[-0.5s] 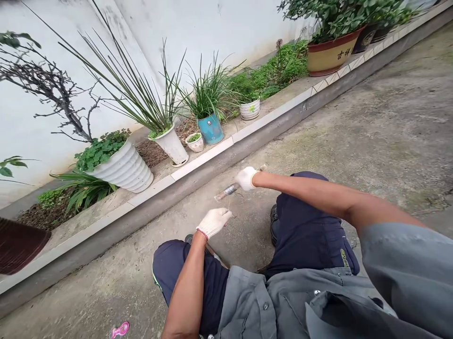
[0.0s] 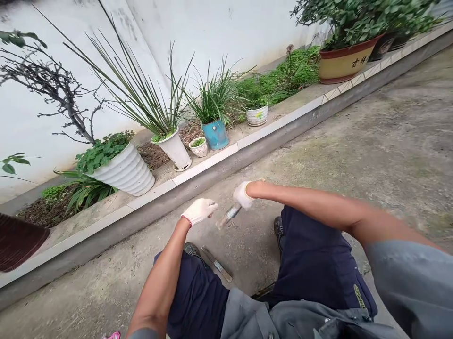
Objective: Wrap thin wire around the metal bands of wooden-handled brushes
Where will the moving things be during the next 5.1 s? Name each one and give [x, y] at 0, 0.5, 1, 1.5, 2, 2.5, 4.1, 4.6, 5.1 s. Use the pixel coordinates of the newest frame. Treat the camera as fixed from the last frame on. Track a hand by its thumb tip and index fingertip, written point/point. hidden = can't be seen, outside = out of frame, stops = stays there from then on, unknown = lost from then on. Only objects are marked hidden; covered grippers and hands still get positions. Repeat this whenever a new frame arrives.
wooden-handled brush with wire-wrapped metal band: [232, 213] [217, 170] [233, 199] [235, 215] [223, 188] [226, 186] [236, 216] [226, 186] [232, 201]
wooden-handled brush with metal band: [217, 266] [217, 247] [216, 247] [214, 247] [212, 249] [213, 246] stops
thin wire: [226, 200] [220, 185] [224, 196] [227, 205] [227, 200] [227, 195] [225, 206] stops
left hand: [218, 206]/[213, 215] [225, 192]/[223, 202] [232, 208]/[225, 216] [222, 198]/[220, 206] [224, 200]/[222, 208] [231, 205]/[229, 215] [217, 199]/[216, 208] [226, 207]/[224, 214] [232, 207]/[230, 218]
right hand: [241, 209]/[242, 206] [221, 181]/[225, 179] [247, 197]/[245, 195] [250, 213]/[249, 210] [233, 195]/[237, 192] [238, 188]/[240, 187] [249, 213]/[250, 209] [232, 195]/[236, 192] unknown

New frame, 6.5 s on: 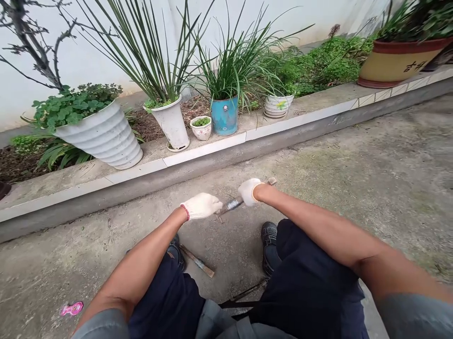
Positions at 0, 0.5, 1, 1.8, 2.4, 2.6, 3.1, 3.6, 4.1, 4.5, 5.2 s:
wooden-handled brush with wire-wrapped metal band: [233, 204] [228, 210] [221, 178] [226, 181] [235, 206] [225, 181] [232, 221] [224, 190] [226, 187] [230, 224] [225, 210]
wooden-handled brush with metal band: [198, 263] [194, 267] [197, 263] [198, 260] [195, 254] [192, 254] [189, 252] [190, 251] [194, 247] stops
thin wire: hidden hidden [222, 195] [225, 194] [224, 194] [224, 194] [225, 209] [224, 203] [223, 198] hidden hidden
left hand: [222, 204]/[214, 214] [214, 204]/[208, 210] [226, 210]/[221, 221] [226, 211]/[217, 220] [222, 206]/[214, 216] [225, 210]/[217, 220] [220, 203]/[213, 212] [217, 206]/[210, 213] [224, 206]/[217, 216] [215, 198]/[209, 206] [213, 199]/[208, 206]
right hand: [251, 205]/[249, 202] [242, 219]/[245, 213] [229, 189]/[234, 187] [238, 191]/[243, 187] [251, 212]/[250, 205] [236, 192]/[240, 188] [251, 227]/[252, 221] [232, 204]/[240, 199] [240, 197]/[243, 193] [247, 231]/[248, 225] [238, 223]/[243, 217]

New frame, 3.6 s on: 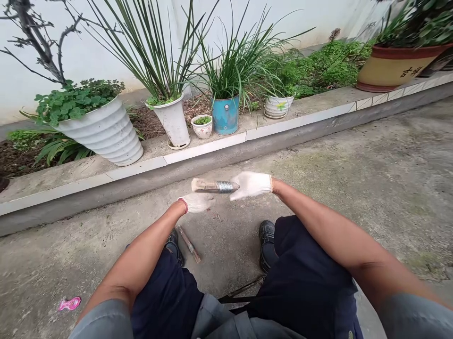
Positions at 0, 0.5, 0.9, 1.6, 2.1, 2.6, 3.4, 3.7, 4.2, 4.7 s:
wooden-handled brush with wire-wrapped metal band: [224, 186] [226, 184] [229, 220] [224, 206] [224, 182] [227, 222] [231, 228] [230, 228] [230, 229] [221, 186]
thin wire: [223, 200] [222, 195] hidden hidden [221, 194] [217, 207] [220, 211] [219, 211] [218, 210] hidden
left hand: [217, 203]/[210, 210] [224, 203]/[216, 213] [214, 195]/[208, 203] [213, 196]/[207, 203] [222, 206]/[213, 216] [213, 197]/[206, 204] [212, 204]/[212, 199] [220, 209]/[213, 215] [211, 199]/[205, 206] [217, 211]/[210, 216]
right hand: [232, 200]/[239, 196] [239, 195]/[242, 191] [245, 227]/[247, 221] [237, 218]/[242, 213] [235, 192]/[240, 189] [243, 226]/[244, 220] [250, 233]/[251, 225] unknown

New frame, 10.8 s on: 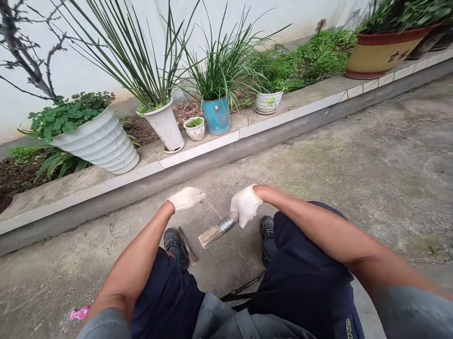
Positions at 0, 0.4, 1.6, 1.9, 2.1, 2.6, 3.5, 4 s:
wooden-handled brush with wire-wrapped metal band: [226, 225] [216, 179] [227, 220] [217, 182] [212, 181] [227, 197] [217, 184] [218, 215]
thin wire: [213, 208] [215, 192] [215, 193] [215, 194] hidden hidden [213, 197] [208, 209]
left hand: [207, 199]/[202, 205] [215, 208]/[210, 213] [212, 207]/[205, 212] [219, 209]/[215, 219] [215, 206]/[211, 213] [216, 210]/[209, 218] [216, 211]/[209, 220] [207, 202]/[200, 208]
right hand: [241, 229]/[241, 222] [228, 189]/[233, 186] [238, 225]/[239, 217] [226, 193]/[228, 188] [224, 196]/[226, 191] [242, 202]/[240, 197] [230, 191]/[234, 188] [233, 223]/[235, 215]

